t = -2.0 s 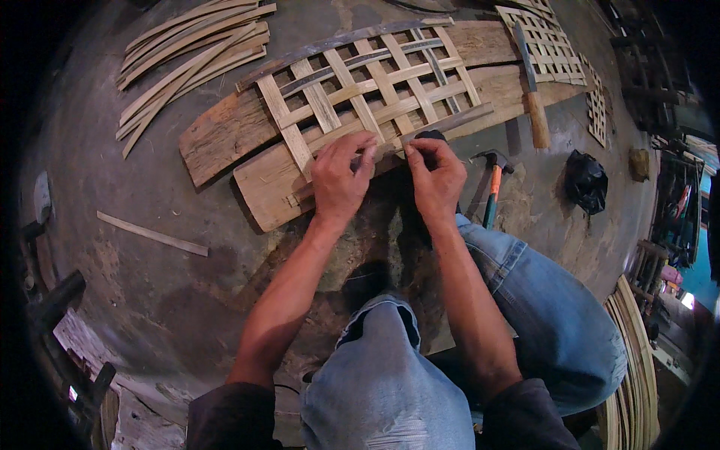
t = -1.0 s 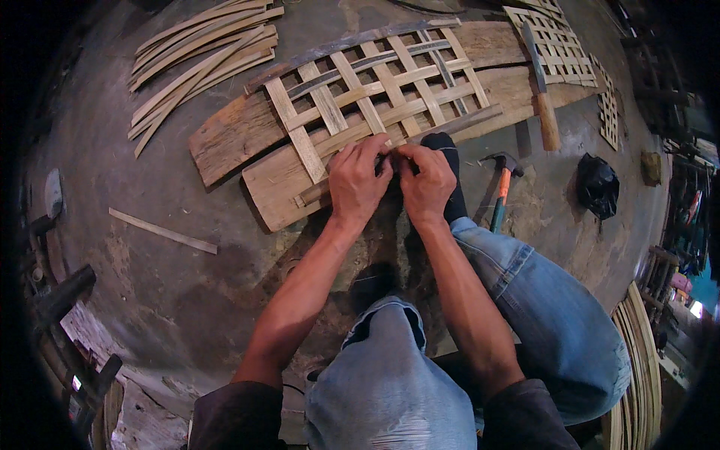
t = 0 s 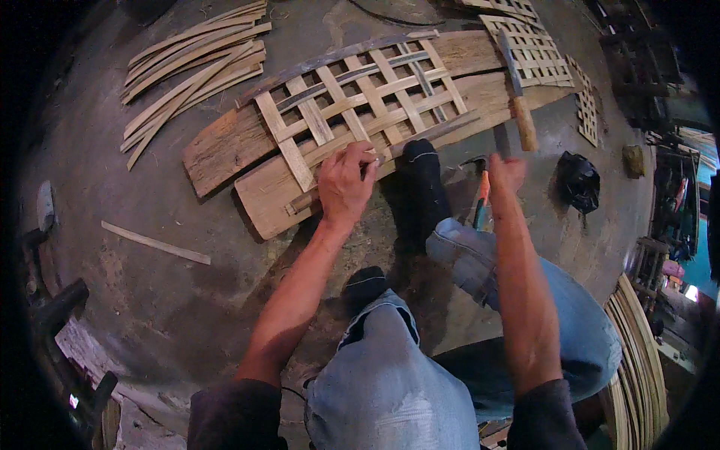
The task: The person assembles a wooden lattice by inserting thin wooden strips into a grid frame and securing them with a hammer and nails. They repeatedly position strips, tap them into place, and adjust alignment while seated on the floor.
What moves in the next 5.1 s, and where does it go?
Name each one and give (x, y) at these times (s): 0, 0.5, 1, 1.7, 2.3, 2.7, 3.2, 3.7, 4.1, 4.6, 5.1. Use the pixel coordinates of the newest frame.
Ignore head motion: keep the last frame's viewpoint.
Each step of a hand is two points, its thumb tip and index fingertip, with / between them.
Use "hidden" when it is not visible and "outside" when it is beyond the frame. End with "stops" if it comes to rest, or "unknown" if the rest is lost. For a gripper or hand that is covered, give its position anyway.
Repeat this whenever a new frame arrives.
claw hammer with orange and green handle: (484, 191) (503, 156) (407, 158) (412, 153) (408, 154) (413, 155) (410, 189) (403, 190) (415, 192) (414, 195) (405, 192)
right hand: (490, 158)/(501, 160) (490, 140)/(487, 154) (380, 162)/(393, 158) (384, 160)/(396, 154) (382, 161)/(393, 155) (391, 156)/(399, 157) (402, 194)/(409, 182) (397, 193)/(401, 182) (399, 192)/(404, 188) stops

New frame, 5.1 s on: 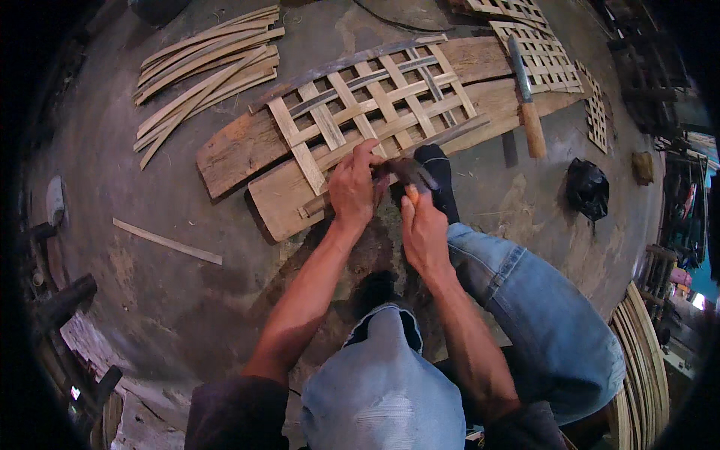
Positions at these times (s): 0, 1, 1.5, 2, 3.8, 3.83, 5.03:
claw hammer with orange and green handle: (413, 198) (428, 165) (431, 181) (512, 141) (503, 207) stops
right hand: (406, 199)/(412, 196) (420, 170)/(424, 170) (422, 181)/(424, 176) (505, 125)/(507, 133) (462, 112)/(467, 115) (462, 112)/(467, 114) (383, 164)/(382, 158)

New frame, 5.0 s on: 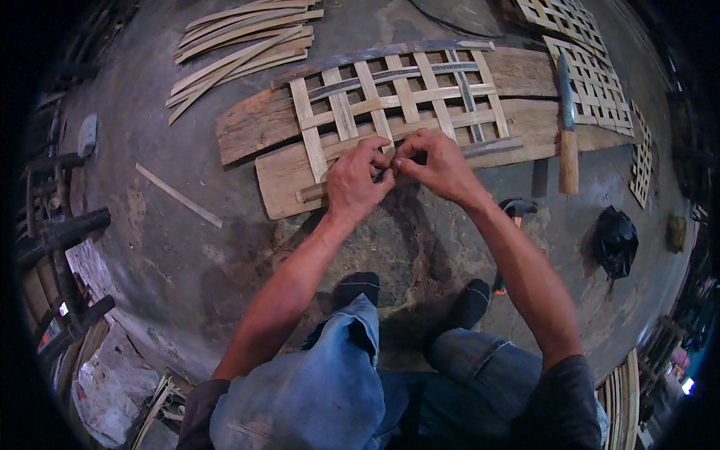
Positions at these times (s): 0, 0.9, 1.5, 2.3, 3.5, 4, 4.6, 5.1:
claw hammer with orange and green handle: (513, 231) (513, 231) (551, 242) outside (408, 198) (408, 207) (416, 200) (413, 207)
right hand: (399, 165)/(401, 158) (457, 173)/(471, 169) (548, 242)/(551, 246) (547, 3)/(543, 31) (418, 205)/(425, 206) (413, 210)/(422, 209) (428, 203)/(438, 195) (422, 212)/(432, 203)

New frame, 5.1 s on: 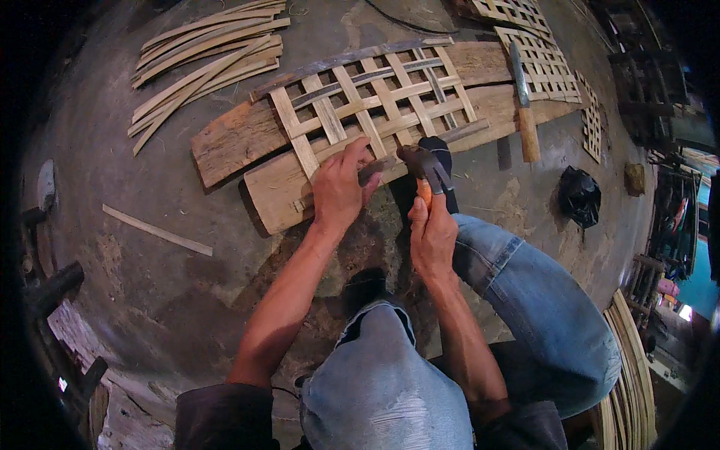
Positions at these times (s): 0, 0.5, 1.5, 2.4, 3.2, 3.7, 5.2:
claw hammer with orange and green handle: (425, 195) (419, 202) (419, 208) (444, 193) (531, 141) (511, 255) (510, 257)
long dark bamboo edge strip: (394, 160) (395, 160) (399, 159) (407, 159) (397, 149) (404, 141) (398, 150)
left hand: (376, 175)/(367, 142) (372, 180)/(365, 168) (375, 179)/(369, 170) (386, 178)/(379, 167) (366, 172)/(356, 160) (343, 174)/(337, 164) (355, 178)/(348, 165)
right hand: (418, 200)/(423, 191) (413, 205)/(422, 198) (410, 209)/(413, 195) (449, 192)/(443, 190) (514, 149)/(510, 141) (507, 242)/(514, 233) (571, 196)/(572, 191)

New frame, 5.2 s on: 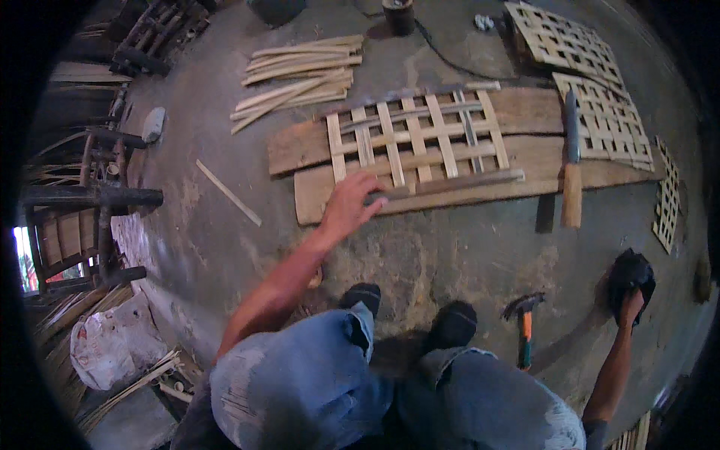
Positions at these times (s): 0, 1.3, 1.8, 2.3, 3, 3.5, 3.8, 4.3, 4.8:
long dark bamboo edge strip: (428, 187) (430, 187) (413, 192) (411, 194) (415, 195) (421, 193) stops
left hand: (382, 202)/(379, 189) (390, 204)/(388, 191) (393, 204)/(387, 194) (392, 206)/(386, 195) (391, 209)/(383, 198) (385, 206)/(381, 196) (390, 206)/(395, 190) stops
right hand: (630, 287)/(634, 282) (686, 218)/(688, 206) (415, 194)/(416, 188) (416, 195)/(415, 187) (397, 253)/(394, 251) (423, 366)/(406, 352) (538, 189)/(538, 171) (533, 189)/(533, 175) (533, 189)/(533, 175)

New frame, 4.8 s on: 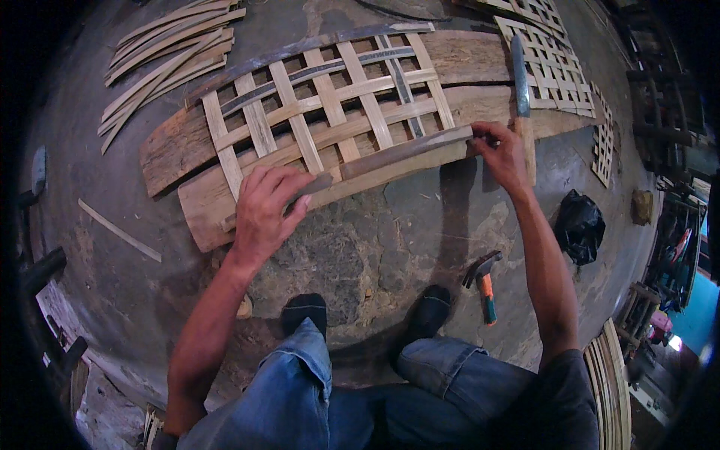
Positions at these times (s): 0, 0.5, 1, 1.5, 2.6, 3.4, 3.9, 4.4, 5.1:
left hand: (301, 201)/(307, 179) (305, 200)/(307, 178) (309, 197)/(310, 179) (314, 197)/(317, 176) (307, 199)/(310, 179) (320, 194)/(315, 180) stops
right hand: (475, 143)/(472, 127) (474, 141)/(471, 125) (476, 143)/(473, 124) (387, 422)/(367, 431) (474, 144)/(467, 116) outside (479, 392)/(488, 385) (335, 173)/(332, 162) (336, 180)/(329, 169)

